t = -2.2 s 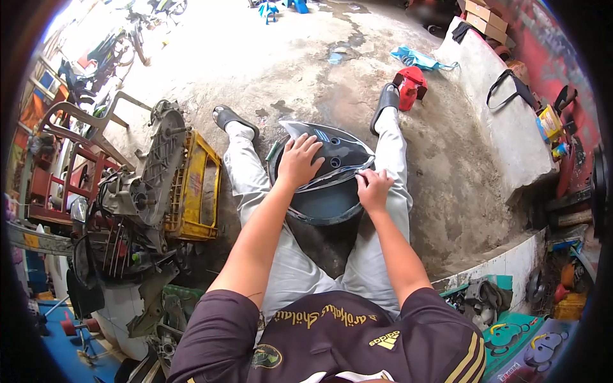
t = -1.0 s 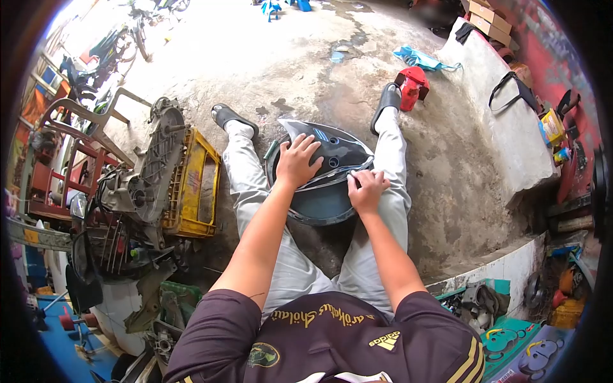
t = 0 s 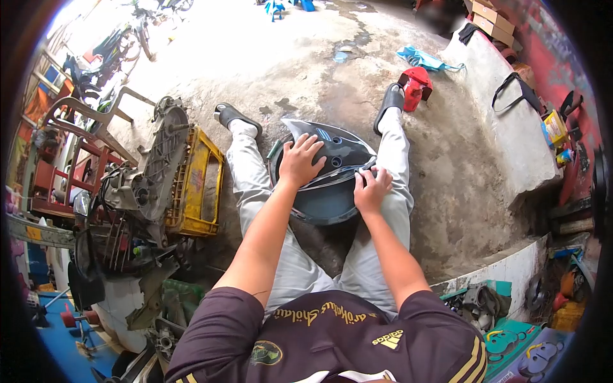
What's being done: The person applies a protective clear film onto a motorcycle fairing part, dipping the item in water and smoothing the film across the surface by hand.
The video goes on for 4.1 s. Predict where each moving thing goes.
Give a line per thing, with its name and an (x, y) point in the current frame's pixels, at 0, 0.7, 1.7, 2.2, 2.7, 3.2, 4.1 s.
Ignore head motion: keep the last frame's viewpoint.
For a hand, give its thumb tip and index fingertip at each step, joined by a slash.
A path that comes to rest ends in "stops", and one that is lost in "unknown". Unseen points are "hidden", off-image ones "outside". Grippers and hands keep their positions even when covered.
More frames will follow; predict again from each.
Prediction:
small piece of sandpaper: (362, 170) (360, 167) (351, 176) (351, 176) (350, 179) (359, 172) (348, 175)
right hand: (359, 175)/(363, 172) (357, 172)/(361, 169) (351, 181)/(353, 177) (353, 180)/(354, 174) (351, 183)/(349, 178) (361, 177)/(361, 171) (349, 177)/(352, 174)

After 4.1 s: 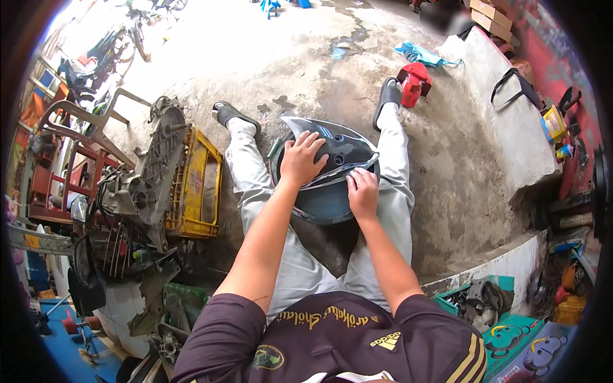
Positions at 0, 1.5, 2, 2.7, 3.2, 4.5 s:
left hand: (326, 158)/(322, 141) (325, 157)/(322, 140) (322, 165)/(318, 140) (322, 188)/(309, 169) (323, 187)/(309, 168) (323, 186)/(316, 165)

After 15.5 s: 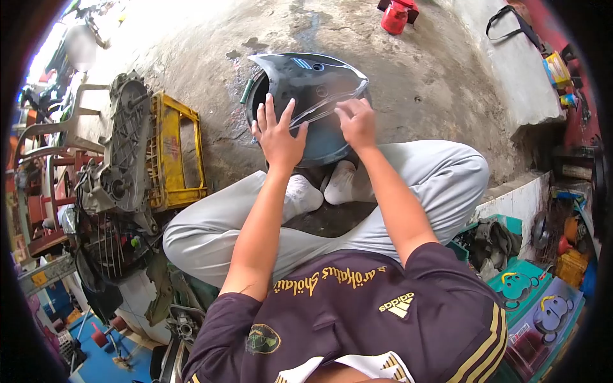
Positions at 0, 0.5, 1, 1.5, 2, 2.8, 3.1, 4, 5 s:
right hand: (339, 108)/(341, 105) (356, 93)/(356, 91) (351, 99)/(351, 97) (344, 103)/(344, 102) (355, 95)/(355, 93) (351, 103)/(351, 101) (343, 107)/(343, 106) (361, 92)/(363, 91) (354, 94)/(356, 97)

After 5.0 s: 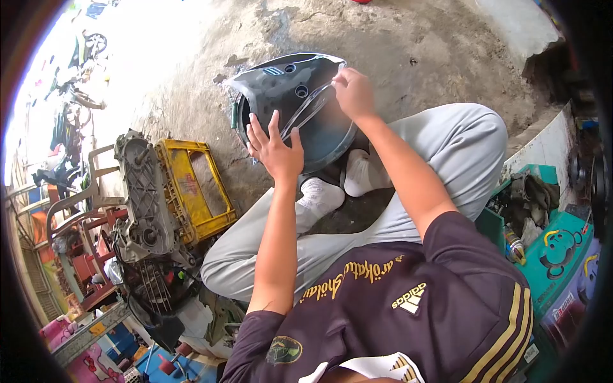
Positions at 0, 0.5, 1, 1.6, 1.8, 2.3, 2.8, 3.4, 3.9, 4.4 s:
right hand: (333, 84)/(335, 86) (325, 98)/(328, 100) (329, 95)/(330, 95) (324, 106)/(326, 106) (327, 102)/(329, 102) (326, 105)/(328, 103) (327, 101)/(330, 100) (325, 104)/(328, 103) (327, 102)/(327, 100) (328, 102)/(324, 93)

